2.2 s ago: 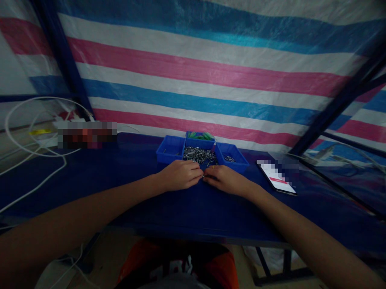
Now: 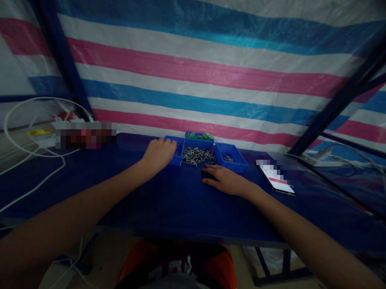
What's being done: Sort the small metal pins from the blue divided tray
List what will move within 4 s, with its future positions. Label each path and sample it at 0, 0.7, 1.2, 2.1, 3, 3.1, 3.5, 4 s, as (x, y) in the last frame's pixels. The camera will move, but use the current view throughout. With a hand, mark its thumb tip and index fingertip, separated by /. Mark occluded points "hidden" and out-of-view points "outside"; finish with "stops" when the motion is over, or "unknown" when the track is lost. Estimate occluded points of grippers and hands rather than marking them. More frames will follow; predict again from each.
small metal pin: hidden (196, 178) (199, 178) (201, 175) (203, 172) (203, 173) (205, 175) (201, 175)
left hand: (172, 148)/(171, 149) (192, 177)/(191, 177) (193, 179)/(190, 179) (199, 179)/(196, 176) (201, 172)/(201, 171) (203, 176)/(205, 173) (201, 177)/(205, 176) (200, 177)/(196, 174)
right hand: (203, 181)/(200, 171) (203, 187)/(195, 182) (204, 181)/(199, 178) (205, 178)/(202, 179) (204, 174)/(206, 178) (204, 176)/(207, 181) (204, 177)/(208, 182) (204, 178)/(201, 179)

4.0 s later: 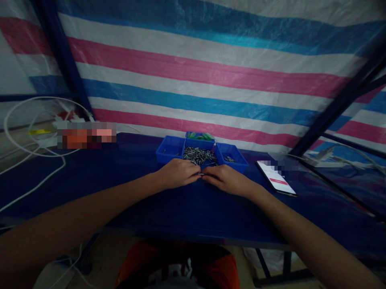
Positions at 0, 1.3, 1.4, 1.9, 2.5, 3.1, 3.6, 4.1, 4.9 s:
right hand: (204, 179)/(201, 180) (209, 178)/(210, 180) (208, 179)/(208, 181) (208, 181)/(208, 183) (208, 182)/(209, 183) (208, 182)/(208, 184) (209, 182)/(209, 184) (206, 184)/(207, 185) (204, 185)/(204, 185)

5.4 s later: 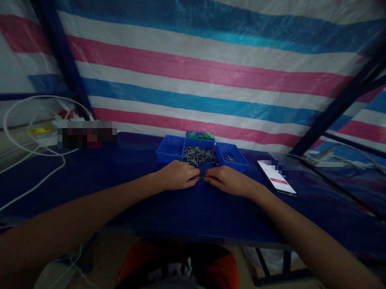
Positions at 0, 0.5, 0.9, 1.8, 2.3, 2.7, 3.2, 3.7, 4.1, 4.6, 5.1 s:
left hand: (196, 180)/(193, 178) (196, 179)/(193, 178) (196, 178)/(192, 178) (195, 178)/(192, 178) (196, 177)/(192, 177) (196, 177)/(192, 177) (196, 176)/(192, 177) (197, 177)/(193, 176) (201, 177)/(202, 174) (202, 182)/(203, 180) (200, 180)/(196, 177)

